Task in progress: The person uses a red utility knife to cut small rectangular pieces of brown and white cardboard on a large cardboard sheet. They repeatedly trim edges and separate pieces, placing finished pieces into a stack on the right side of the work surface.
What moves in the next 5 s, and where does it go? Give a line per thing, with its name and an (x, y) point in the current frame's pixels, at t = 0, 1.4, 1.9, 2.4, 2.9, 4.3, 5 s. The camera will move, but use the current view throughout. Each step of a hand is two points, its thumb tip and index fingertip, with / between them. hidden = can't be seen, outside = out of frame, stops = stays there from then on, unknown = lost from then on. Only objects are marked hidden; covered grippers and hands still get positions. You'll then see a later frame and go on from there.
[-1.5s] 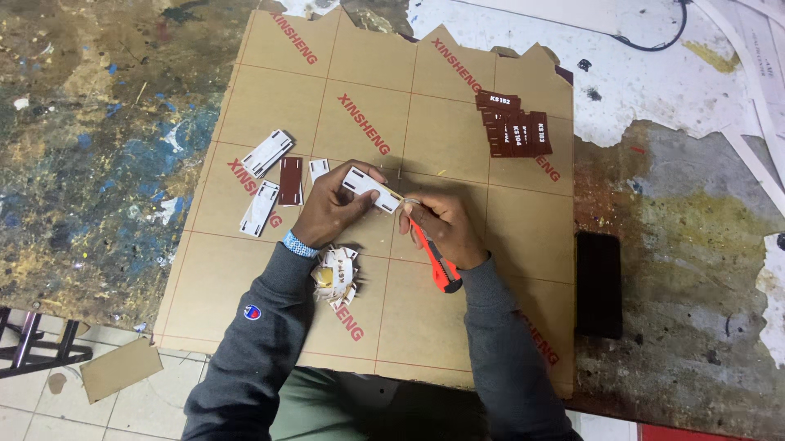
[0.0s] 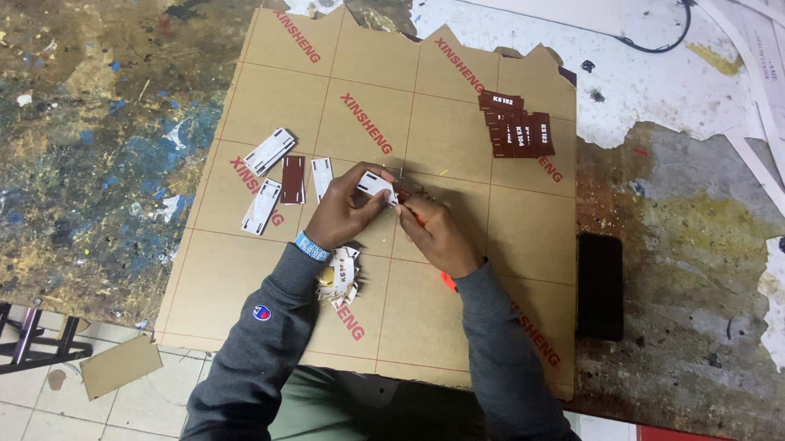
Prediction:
brown tag marked KS 116: (383, 189) (385, 186) (386, 185) (386, 183) (387, 182) (359, 163) (364, 166)
white masking film strip: hidden (383, 189) (384, 190) (385, 190) (384, 190) (353, 246) (337, 261)
left hand: (387, 196)/(391, 178) (394, 201)/(390, 175) (391, 199)/(392, 176) (391, 198)/(391, 174) (390, 197)/(389, 170) (374, 178)/(362, 148) (376, 180)/(366, 148)
right hand: (400, 204)/(404, 228) (409, 192)/(411, 193) (408, 196)/(411, 198) (406, 197)/(410, 199) (407, 198)/(409, 200) (364, 241)/(374, 239) (342, 266)/(355, 259)

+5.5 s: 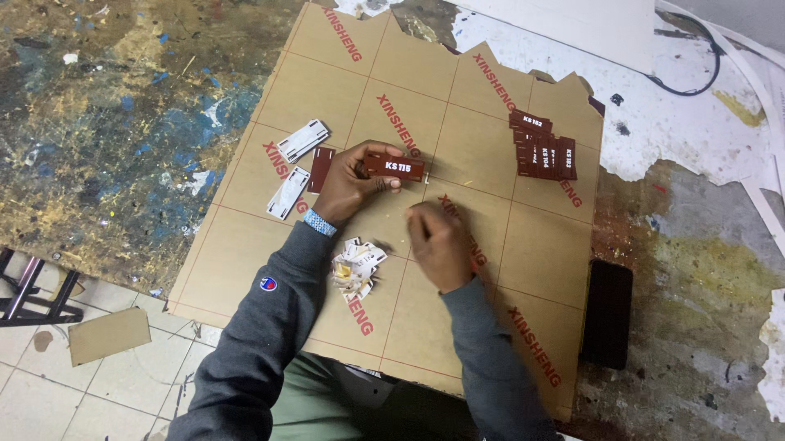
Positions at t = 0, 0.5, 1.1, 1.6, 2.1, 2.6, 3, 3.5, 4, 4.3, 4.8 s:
brown tag marked KS 116: (395, 167) (408, 190) (408, 192) (412, 194) (423, 193) (425, 195) (424, 186) (424, 187) (428, 200) (428, 193) (429, 190)
left hand: (402, 183)/(398, 152) (413, 207)/(419, 177) (412, 209)/(418, 179) (413, 210)/(421, 179) (405, 186)/(424, 179) (409, 189)/(428, 178) (410, 192)/(419, 167) (411, 197)/(420, 170) (412, 202)/(416, 199) (412, 196)/(411, 198) (412, 195)/(415, 196)
right hand: (411, 213)/(407, 219) (437, 193)/(438, 193) (436, 194)/(435, 195) (441, 190)/(437, 197) (454, 187)/(449, 191) (416, 208)/(434, 186) (435, 200)/(448, 174) (440, 205)/(447, 177) (435, 213)/(437, 196) (444, 208)/(451, 200) (440, 209)/(446, 182)

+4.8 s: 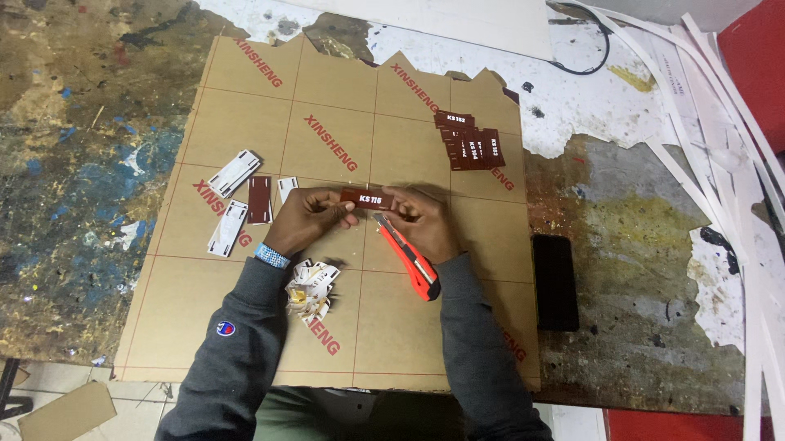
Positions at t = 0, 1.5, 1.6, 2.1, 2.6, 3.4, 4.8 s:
brown tag marked KS 116: (368, 198) (486, 150) (472, 149) stops
brown tag marked KS 106 with white covering: (287, 189) (287, 189) (287, 189) (287, 189) (287, 189) (287, 189) (306, 195)
left hand: (353, 207)/(355, 207) (337, 186)/(352, 193) (336, 185)/(351, 194) (335, 183)/(351, 192) (335, 184)/(351, 193) (257, 175)/(255, 170) (312, 184)/(304, 158)
right hand: (384, 215)/(384, 188) (479, 166)/(495, 157) (490, 165)/(499, 159) (500, 168)/(507, 163) (490, 160)/(498, 150) (504, 162)/(505, 157) (469, 150)/(464, 149)

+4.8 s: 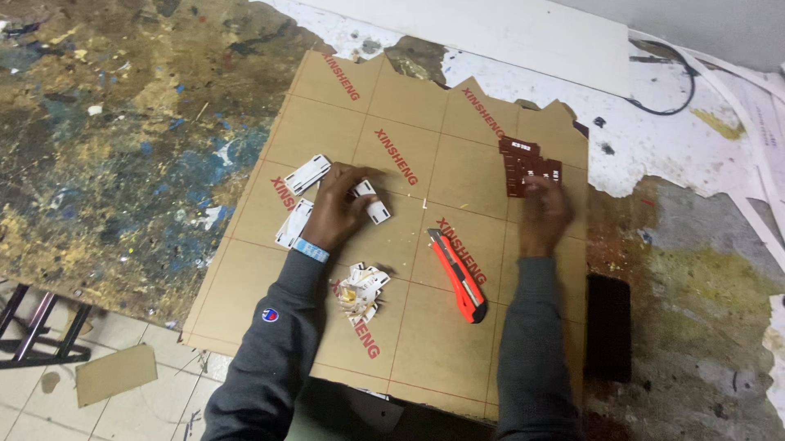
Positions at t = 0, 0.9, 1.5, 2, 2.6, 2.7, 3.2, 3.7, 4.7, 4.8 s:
red utility knife: (459, 274) (459, 274) (459, 274) (452, 259) (463, 221) (460, 224) (459, 252) (457, 256) stops
brown tag marked KS 106 with white covering: (372, 202) (374, 184) (374, 186) (383, 203) (396, 188) (398, 190) (408, 196) (411, 195) stops
left hand: (378, 192)/(375, 168) (369, 176)/(369, 173) (367, 175)/(367, 173) (387, 209)/(384, 193) (402, 193)/(399, 177) (403, 194)/(403, 177) (412, 194)/(414, 183) (418, 199)/(416, 182) stops
right hand: (534, 179)/(529, 178) (477, 199)/(469, 200) (459, 219)/(458, 230) (448, 219)/(448, 231) (473, 180)/(463, 182) (468, 183)/(459, 183) (446, 211)/(439, 217) (440, 211)/(431, 218) (438, 208)/(430, 209) (437, 209)/(428, 210)

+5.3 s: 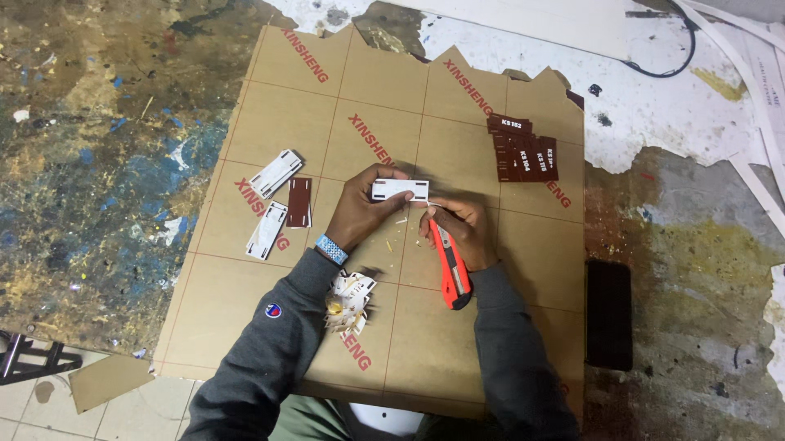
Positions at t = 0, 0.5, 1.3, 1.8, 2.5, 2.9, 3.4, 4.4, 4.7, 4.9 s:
right hand: (428, 210)/(418, 208) (428, 210)/(417, 206) (427, 212)/(416, 212) (425, 212)/(417, 216) (425, 207)/(413, 210) (432, 199)/(414, 210) (428, 199)/(417, 218) (427, 202)/(440, 167) (445, 194)/(446, 183) (446, 191)/(436, 201)

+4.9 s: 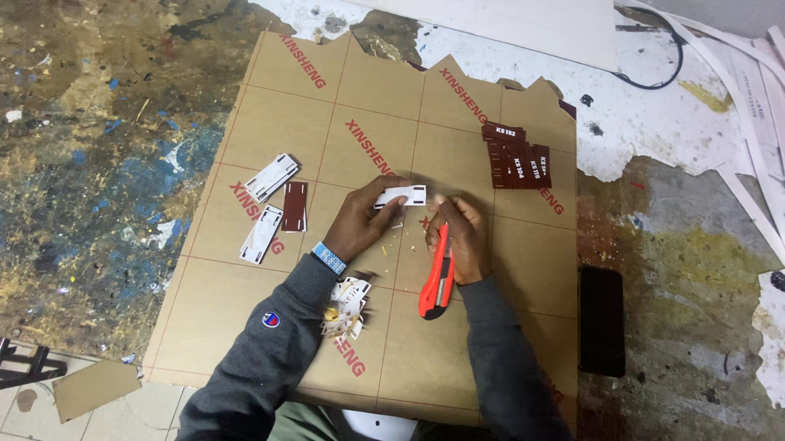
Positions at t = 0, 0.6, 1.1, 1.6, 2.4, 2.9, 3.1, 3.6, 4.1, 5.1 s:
red utility knife: (438, 273) (435, 276) (437, 274) (437, 276) (437, 277) (436, 278) (436, 281) (433, 283) (431, 287) (431, 294)
left hand: (401, 199)/(409, 184) (412, 215)/(416, 188) (411, 217)/(415, 190) (413, 223)/(417, 194) (412, 216)/(418, 187) (412, 216)/(419, 189) (412, 217)/(419, 189) stops
right hand: (442, 197)/(432, 207) (424, 206)/(428, 208) (428, 208)/(432, 209) (427, 212)/(432, 213) (425, 212)/(430, 212) (423, 216)/(429, 216) (421, 218)/(427, 219) (418, 223)/(422, 222) (414, 228)/(418, 227) (409, 239)/(412, 233)

